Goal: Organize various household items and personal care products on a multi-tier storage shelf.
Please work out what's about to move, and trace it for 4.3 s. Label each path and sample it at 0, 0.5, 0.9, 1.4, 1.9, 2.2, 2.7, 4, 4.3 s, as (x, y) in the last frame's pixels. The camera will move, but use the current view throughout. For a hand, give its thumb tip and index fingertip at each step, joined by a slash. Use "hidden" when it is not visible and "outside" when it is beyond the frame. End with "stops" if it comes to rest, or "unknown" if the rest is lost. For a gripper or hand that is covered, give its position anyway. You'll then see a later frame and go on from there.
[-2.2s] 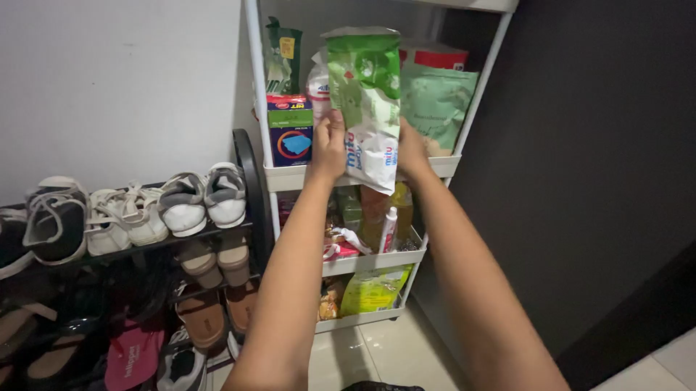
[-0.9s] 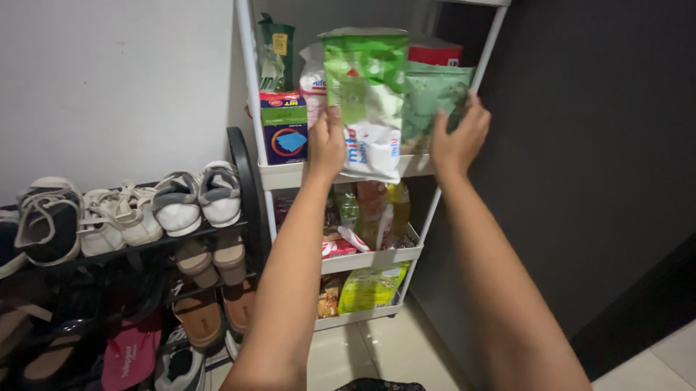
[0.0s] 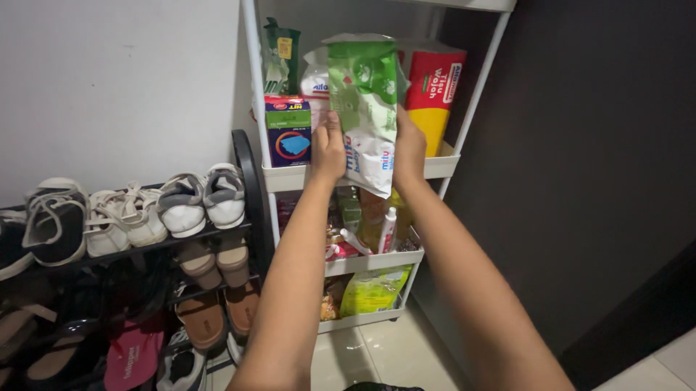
green and white Mitu baby wipes pack: (365, 113) (369, 116) (370, 113) (456, 80) (395, 109) (398, 113) (399, 111) (393, 112) (393, 112)
mint green pouch: (402, 89) (396, 94) (391, 98) (383, 104) stops
white and pink Alfamart cotton pack: (316, 92) (316, 92) (316, 92) (343, 110) stops
left hand: (332, 114)/(344, 121) (336, 112)/(350, 117) (341, 113)/(349, 124) (358, 116)/(359, 118) (372, 144)/(366, 124) (379, 148)/(364, 138) (374, 150)/(361, 147) (378, 155)/(357, 154) (377, 155)/(356, 154)
right hand: (399, 127)/(399, 109) (377, 135)/(387, 120) (382, 141)/(383, 114) (438, 122)/(471, 107) (384, 148)/(399, 125) (390, 143)/(407, 124) (380, 139)/(405, 125) (391, 139)/(456, 99) (392, 132)/(452, 94)

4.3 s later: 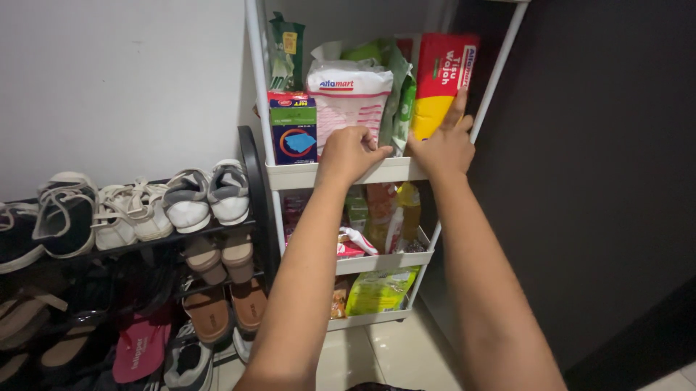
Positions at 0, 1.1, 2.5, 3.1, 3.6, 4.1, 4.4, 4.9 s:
mint green pouch: (394, 98) (394, 98) (394, 98) (397, 96) (432, 92) (451, 82) (439, 96) (444, 107)
red and yellow facial tissue pack: (443, 85) (440, 92) (451, 51) stops
left hand: (389, 152)/(367, 150) (390, 153)/(368, 150) (372, 128)/(369, 125) (377, 138)/(370, 128) (379, 138)/(374, 129) (380, 141)/(376, 131) (382, 142)/(377, 132) (384, 146)/(377, 135)
right hand: (405, 128)/(469, 88) (414, 137)/(414, 141) (399, 125)/(415, 130) (374, 118)/(422, 89) (431, 123)/(464, 100) (429, 116)/(488, 105) (433, 130)/(467, 84) (383, 134)/(456, 87)

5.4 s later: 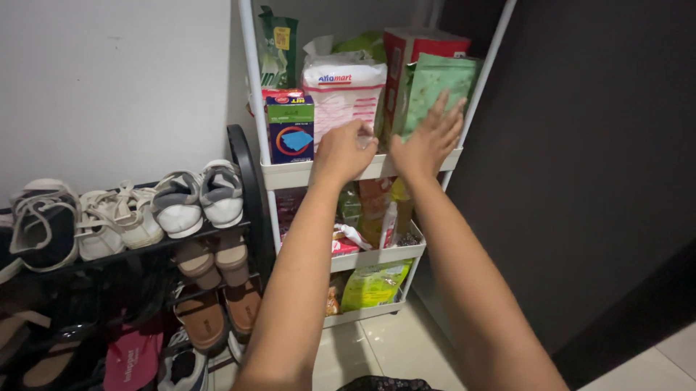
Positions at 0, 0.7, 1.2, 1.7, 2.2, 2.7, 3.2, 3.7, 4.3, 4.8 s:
white and pink Alfamart cotton pack: (344, 103) (347, 102) (366, 97) (365, 98) (363, 103) (368, 101) stops
blue and green HIT box: (290, 128) (290, 128) (290, 128) (290, 128) (300, 143) (324, 132) (321, 120) stops
left hand: (376, 141)/(368, 131) (370, 141)/(360, 148) (373, 139)/(362, 146) (370, 137)/(367, 139) (331, 133)/(306, 75) (336, 143)/(329, 82) (368, 137)/(388, 107) (361, 137)/(361, 133) (364, 140)/(361, 140) (364, 139)/(365, 135)
right hand: (396, 137)/(451, 90) (384, 115)/(382, 96) (381, 132)/(378, 115) (373, 138)/(371, 134) (369, 141)/(367, 142) (370, 141)/(368, 141) (377, 137)/(373, 139) (377, 139)/(373, 136) (396, 144)/(461, 88) (393, 133)/(458, 98)

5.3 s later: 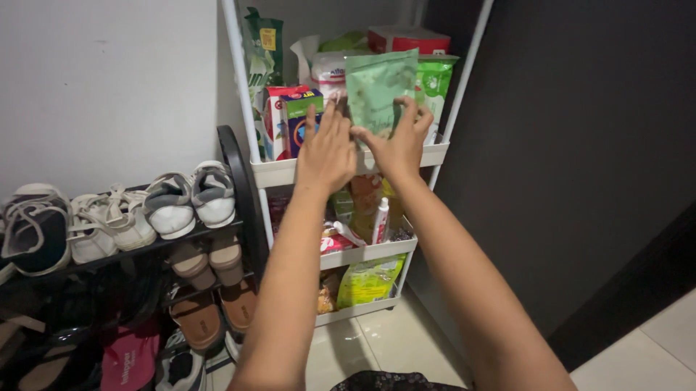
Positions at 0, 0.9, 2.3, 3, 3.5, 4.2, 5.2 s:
green and white Mitu baby wipes pack: (434, 96) (434, 96) (420, 99) (423, 101) hidden hidden hidden
mint green pouch: (382, 103) (375, 104) (352, 99) (353, 97) (417, 88) (428, 91) (427, 97)
white and pink Alfamart cotton pack: (332, 81) (332, 81) hidden hidden (347, 95) stops
left hand: (352, 145)/(344, 120) (345, 143)/(328, 92) (364, 153)/(364, 106) (351, 160)/(363, 101) (370, 155)/(365, 100) (366, 152)/(369, 116) (357, 152)/(355, 107)
right hand: (353, 130)/(401, 98) (373, 142)/(410, 110) (375, 144)/(434, 95) (352, 142)/(392, 105) (440, 102)/(443, 93) (389, 112)/(439, 82) (357, 144)/(359, 96)

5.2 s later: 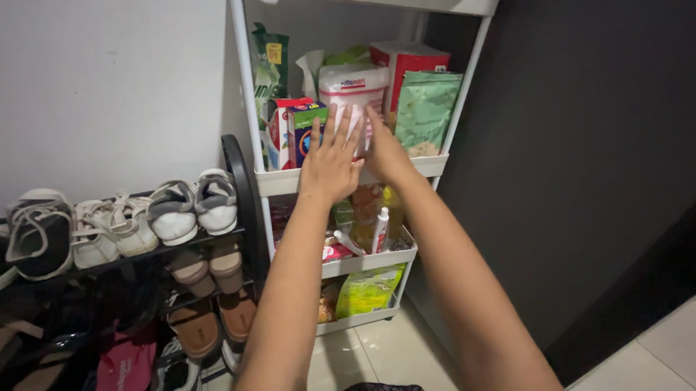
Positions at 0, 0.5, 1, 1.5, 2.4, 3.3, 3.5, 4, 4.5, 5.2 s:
mint green pouch: (425, 114) (425, 114) (425, 114) (425, 114) (425, 114) (425, 114) (425, 114) (425, 114) (416, 114) (348, 109)
white and pink Alfamart cotton pack: (353, 111) (351, 110) (352, 109) (353, 109) (366, 107) (353, 92) (358, 112) (347, 111) (350, 113) hidden
blue and green HIT box: (308, 134) (297, 129) (282, 135) stops
left hand: (361, 163)/(359, 120) (333, 180)/(322, 145) (346, 186)/(301, 164) (347, 135)/(302, 100) (318, 117)/(323, 106) (354, 128)/(312, 97) (343, 133)/(319, 106) (348, 146)/(341, 124) (337, 152)/(341, 125) (344, 136)/(298, 94)
right hand: (361, 155)/(363, 109) (363, 161)/(353, 159) (367, 168)/(355, 161) (362, 159)/(352, 153) (362, 136)/(409, 95) (333, 140)/(352, 111) (347, 140)/(357, 113) (357, 164)/(343, 139) (388, 146)/(419, 112) (359, 133)/(385, 107)

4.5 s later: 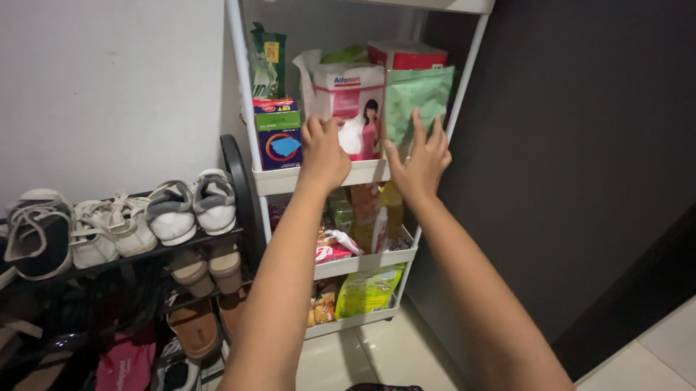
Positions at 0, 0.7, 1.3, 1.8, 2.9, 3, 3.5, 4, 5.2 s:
mint green pouch: (416, 112) (348, 106) (346, 114) (353, 114) (360, 110) stops
white and pink Alfamart cotton pack: (350, 111) hidden hidden hidden (326, 90) stops
left hand: (336, 150)/(341, 124) (344, 135)/(297, 92) (331, 156)/(336, 94) (353, 152)/(317, 95) (372, 162)/(360, 111) (372, 165)/(363, 115) (373, 175)/(366, 116) (372, 178)/(365, 115) (353, 177)/(369, 117)
right hand: (388, 145)/(419, 111) (358, 131)/(385, 105) (398, 145)/(448, 109) (398, 150)/(443, 99) (376, 154)/(369, 131) (382, 154)/(383, 124) (383, 167)/(372, 141) (389, 152)/(429, 115) (368, 152)/(372, 138)

